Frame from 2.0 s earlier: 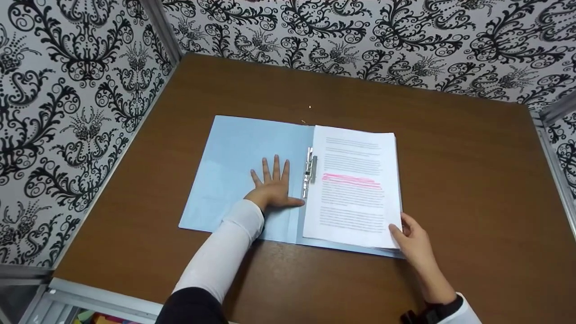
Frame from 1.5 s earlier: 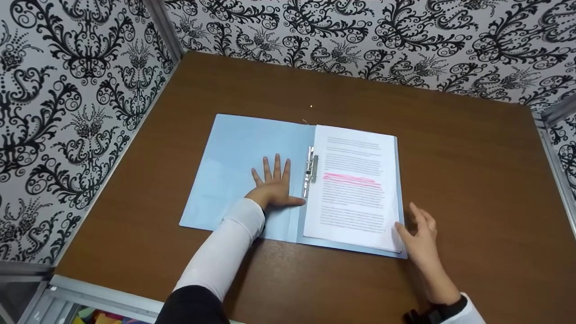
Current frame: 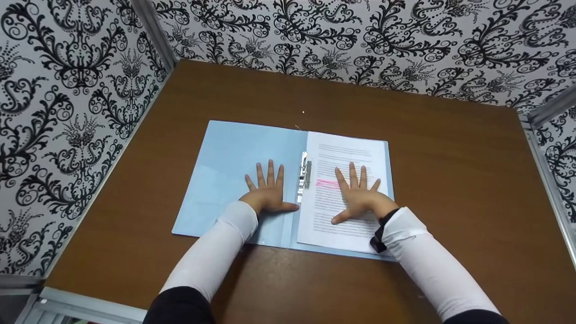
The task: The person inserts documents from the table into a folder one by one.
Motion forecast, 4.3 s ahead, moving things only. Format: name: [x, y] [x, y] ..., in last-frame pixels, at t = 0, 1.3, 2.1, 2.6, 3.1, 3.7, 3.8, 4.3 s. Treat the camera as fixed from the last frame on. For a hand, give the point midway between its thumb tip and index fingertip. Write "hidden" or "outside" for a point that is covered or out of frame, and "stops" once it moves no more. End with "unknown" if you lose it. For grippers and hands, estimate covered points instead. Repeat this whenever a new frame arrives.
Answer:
left hand: [292, 189] [299, 138] [306, 156] [306, 156] [305, 157] [305, 168] [305, 170] [304, 184]

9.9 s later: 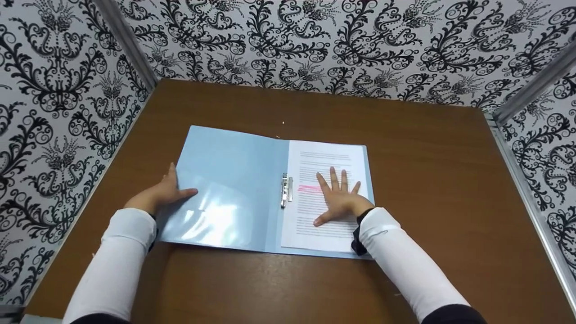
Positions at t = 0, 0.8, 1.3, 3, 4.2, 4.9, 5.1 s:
light blue folder: [270, 192] [268, 189] [275, 187] [320, 186] [324, 196] [322, 195] [321, 183]
left hand: [186, 178] [182, 161] [220, 142] [309, 176] unknown

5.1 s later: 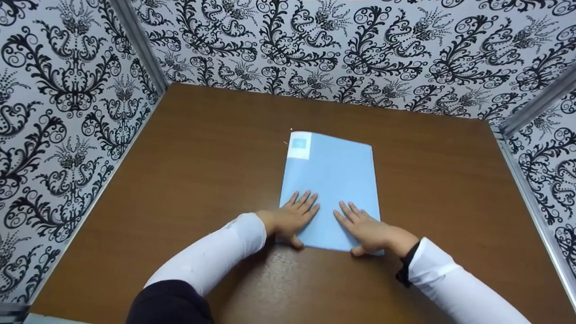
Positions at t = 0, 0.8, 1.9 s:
light blue folder: [328, 190] [322, 145] [321, 137]
left hand: [314, 228] [308, 181] [309, 171]
right hand: [345, 234] [347, 187] [343, 178]

